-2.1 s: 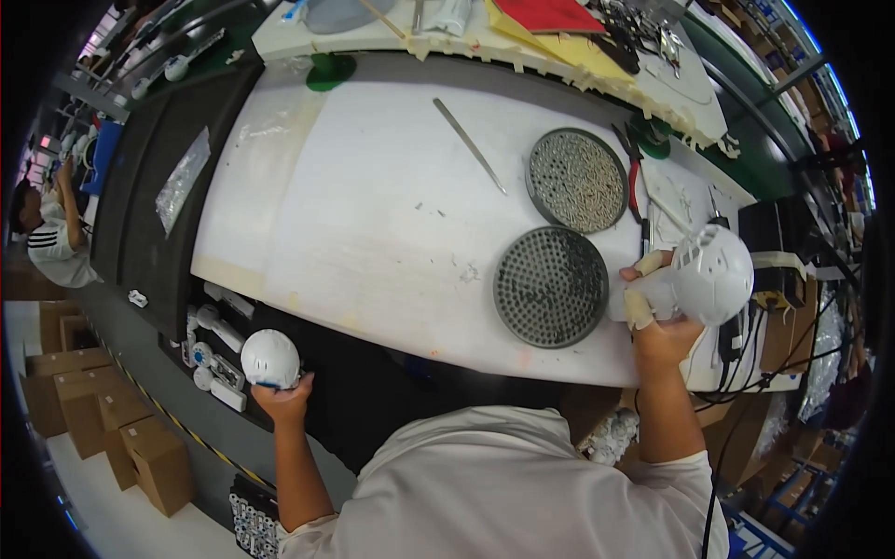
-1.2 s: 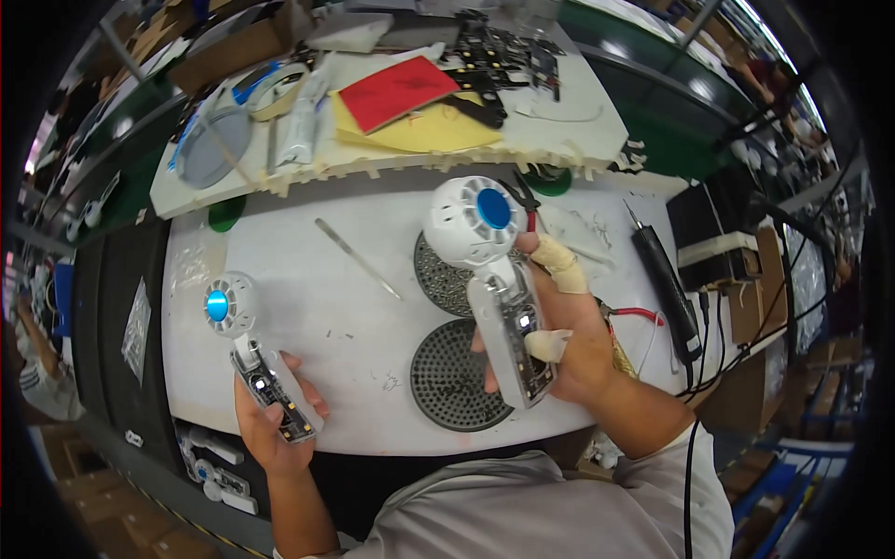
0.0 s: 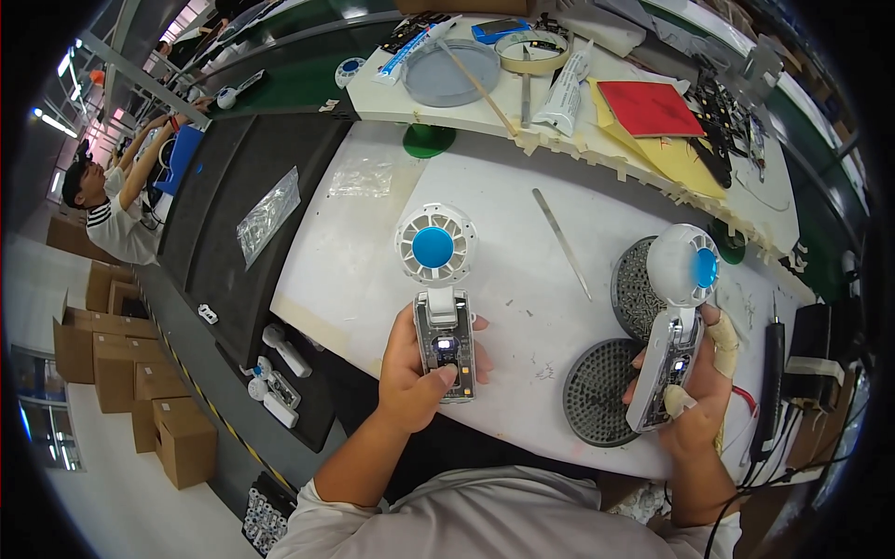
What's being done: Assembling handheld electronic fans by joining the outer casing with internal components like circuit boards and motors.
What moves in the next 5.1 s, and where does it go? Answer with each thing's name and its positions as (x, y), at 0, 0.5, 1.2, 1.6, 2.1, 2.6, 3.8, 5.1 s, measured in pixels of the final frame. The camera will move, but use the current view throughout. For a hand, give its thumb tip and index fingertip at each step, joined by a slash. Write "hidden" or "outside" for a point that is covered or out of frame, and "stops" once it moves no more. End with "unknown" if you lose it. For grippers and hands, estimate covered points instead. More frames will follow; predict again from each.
white handheld fan with blue cap: (441, 302) (445, 301) (456, 297) (385, 245) (330, 259) (346, 267) stops
white handheld fan with blue cap: (675, 321) (675, 322) (658, 338) (566, 339) (391, 251) (392, 259) stops
white handheld fan with blue cap: (285, 349) (285, 349) (285, 349) (285, 349) (285, 349) hidden hidden (265, 411)
left hand: (454, 367)/(442, 297) (458, 365)/(446, 296) (478, 323)/(465, 279) (393, 264)/(367, 242) (442, 336)/(405, 267) (423, 335)/(407, 297) (399, 331)/(385, 303) (268, 421)/(283, 391)
right hand: (671, 390)/(707, 299) (674, 387)/(710, 298) (660, 388)/(690, 303) (588, 373)/(614, 265) (430, 261)/(439, 217) (543, 304)/(534, 281) (588, 305)/(591, 293) (753, 292)/(759, 275)

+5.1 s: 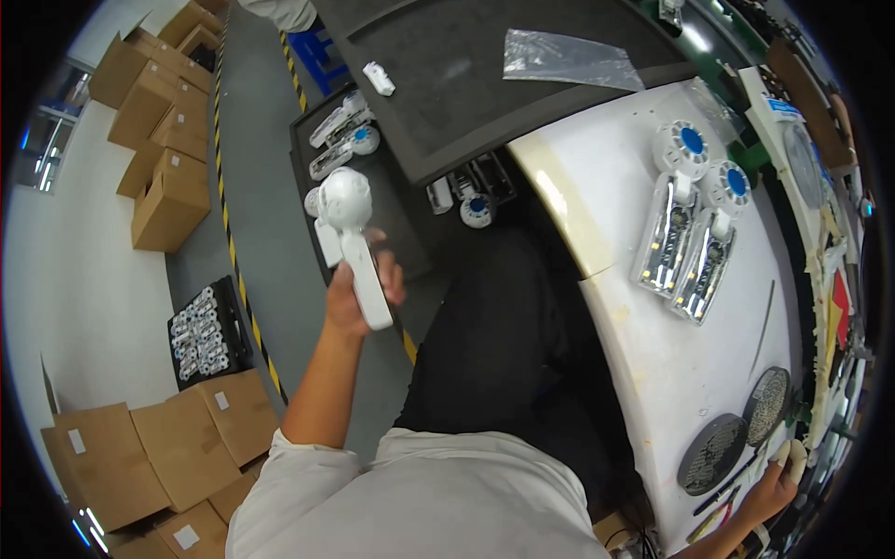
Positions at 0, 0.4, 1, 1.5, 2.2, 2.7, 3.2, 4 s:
white handheld fan with blue cap: (354, 245) (549, 376) (619, 490) (600, 441) (551, 384) (356, 311) (622, 344) (741, 368)
left hand: (349, 259)/(387, 234) (443, 326)/(557, 350) (488, 385)/(493, 369) (437, 310)/(438, 300) (477, 364)/(475, 338) (375, 309)/(379, 286) (596, 372)/(605, 301) (662, 405)/(676, 302)
right hand: (785, 450)/(790, 444) (656, 517)/(661, 502) (542, 490)/(562, 458) (542, 463)/(561, 436) (520, 416)/(552, 373) (482, 352)/(502, 312) (385, 371)/(387, 358) (360, 318)/(367, 313)

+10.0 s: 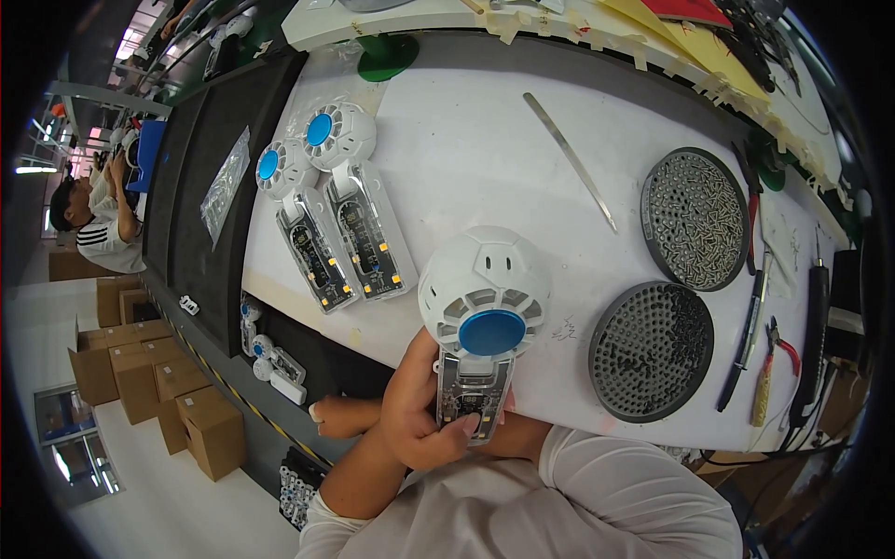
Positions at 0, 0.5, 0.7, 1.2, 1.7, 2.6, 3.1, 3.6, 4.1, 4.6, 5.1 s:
white handheld fan with blue cap: (302, 225) (302, 225) (302, 225) (302, 225) (302, 225) (302, 225) (276, 236) (297, 239) (306, 233) (307, 234) (300, 256)
white handheld fan with blue cap: (481, 338) (483, 336) (483, 335) (491, 336) (506, 326) (513, 232) stops
left hand: (469, 415)/(462, 304) (473, 415)/(459, 312) (474, 415)/(460, 314) (471, 411)/(458, 298) (478, 406)/(466, 302) (322, 242)/(276, 218) (330, 255)/(281, 226) (369, 265)/(267, 240) (372, 262)/(264, 244) (377, 270)/(271, 250) (372, 275)/(269, 255)

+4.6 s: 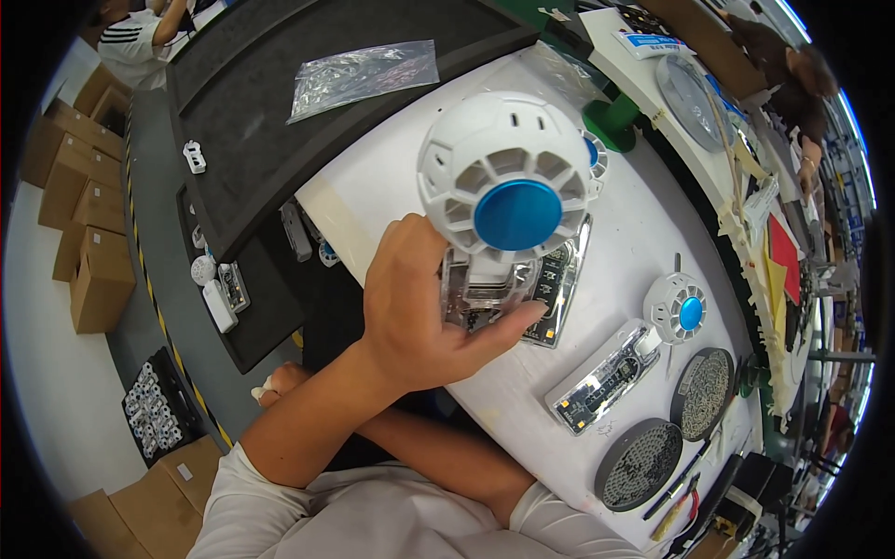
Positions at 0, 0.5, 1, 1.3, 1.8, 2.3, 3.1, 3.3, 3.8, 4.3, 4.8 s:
white handheld fan with blue cap: (499, 231) (476, 246) (487, 248) (503, 245) (501, 243) (499, 223) (504, 196) (485, 189) (453, 184) stops
white handheld fan with blue cap: (572, 252) (572, 252) (572, 252) (572, 252) (572, 252) (572, 252) (572, 252) (572, 252) (589, 225) (600, 283) (610, 290)
left hand: (523, 309)/(465, 218) (523, 313)/(450, 218) (519, 316)/(460, 226) (522, 313)/(470, 230) (527, 307)/(468, 221) (528, 297)/(463, 199) (533, 283)/(475, 188) (518, 237)/(472, 171) (569, 271)/(545, 209) (547, 321)/(574, 265) (549, 331)/(577, 278)
right hand: (268, 398)/(288, 397) (270, 401)/(285, 398) (269, 402)/(278, 403) (272, 393)/(292, 397) (271, 399)/(293, 402) (268, 400)/(290, 399) (270, 400)/(300, 396) (273, 398)/(293, 398) (271, 380)/(281, 387) (255, 400)/(285, 398) (270, 383)/(275, 385)

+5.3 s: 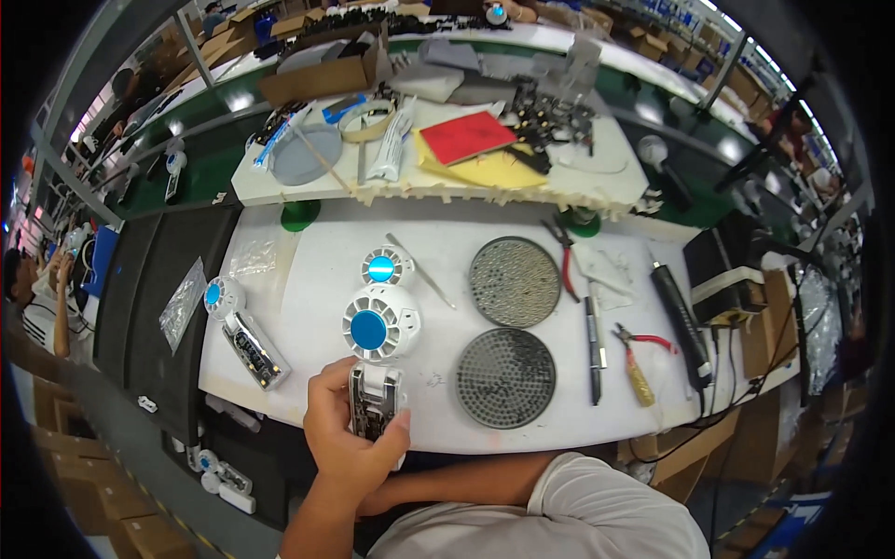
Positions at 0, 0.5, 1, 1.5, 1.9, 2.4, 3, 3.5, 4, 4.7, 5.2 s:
white handheld fan with blue cap: (378, 366) (310, 334) (304, 345) (330, 395) (366, 421) (370, 441) (385, 451) (431, 446) (476, 478) (457, 525) (461, 521)
small strip of masking tape: hidden hidden hidden (417, 409) (389, 415) (398, 445) (391, 452) (439, 449) hidden hidden hidden
black marker pen: (593, 349) (593, 349) (593, 349) (593, 349) (593, 349) (593, 349) (593, 349) (584, 336) (590, 412) (506, 432) (492, 447)
left hand: (381, 412)/(331, 363) (342, 351)/(297, 313) (337, 361)/(290, 318) (370, 441)/(287, 352) (397, 449)/(325, 365) (398, 458)/(346, 391) (369, 462)/(374, 389) (430, 451)/(427, 385) (476, 510)/(499, 432) (477, 557)/(482, 498) (474, 552)/(480, 503)
right hand: (339, 519)/(349, 519) (549, 371)/(552, 362) (503, 189)/(504, 174) (434, 404)/(429, 389) (402, 426)/(399, 410) (409, 448)/(405, 428) (461, 397)/(462, 361) (590, 368)/(597, 338) (580, 383)/(543, 403) (469, 441)/(444, 440) (463, 448)/(440, 440)

